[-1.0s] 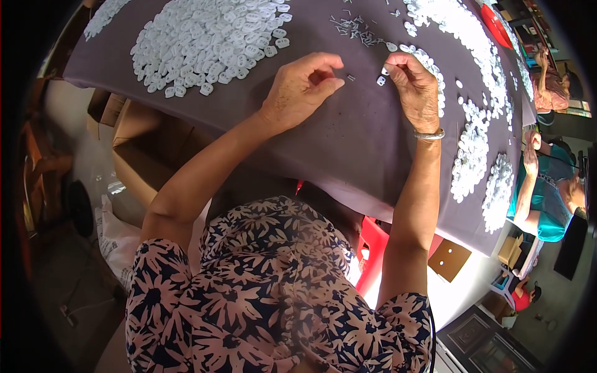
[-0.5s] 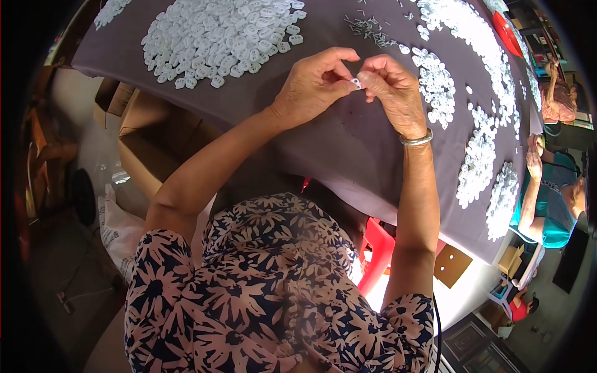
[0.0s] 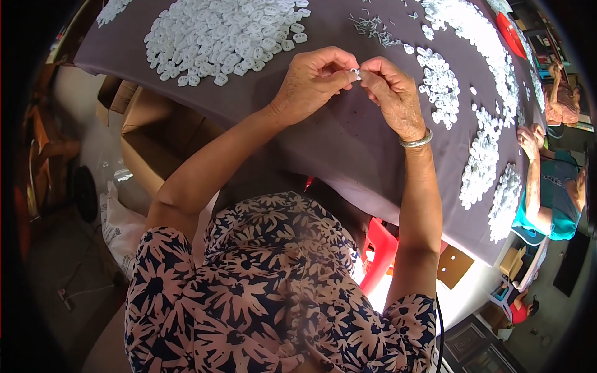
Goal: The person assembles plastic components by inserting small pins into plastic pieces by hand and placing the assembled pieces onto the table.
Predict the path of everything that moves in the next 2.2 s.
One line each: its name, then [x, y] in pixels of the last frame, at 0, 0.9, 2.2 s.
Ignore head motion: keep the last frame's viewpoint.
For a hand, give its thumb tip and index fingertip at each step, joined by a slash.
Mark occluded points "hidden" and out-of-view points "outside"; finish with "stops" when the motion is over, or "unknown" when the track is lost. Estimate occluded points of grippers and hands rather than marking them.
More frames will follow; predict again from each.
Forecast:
right hand: [366, 72]/[361, 76] [379, 79]/[376, 74] [407, 66]/[402, 65]

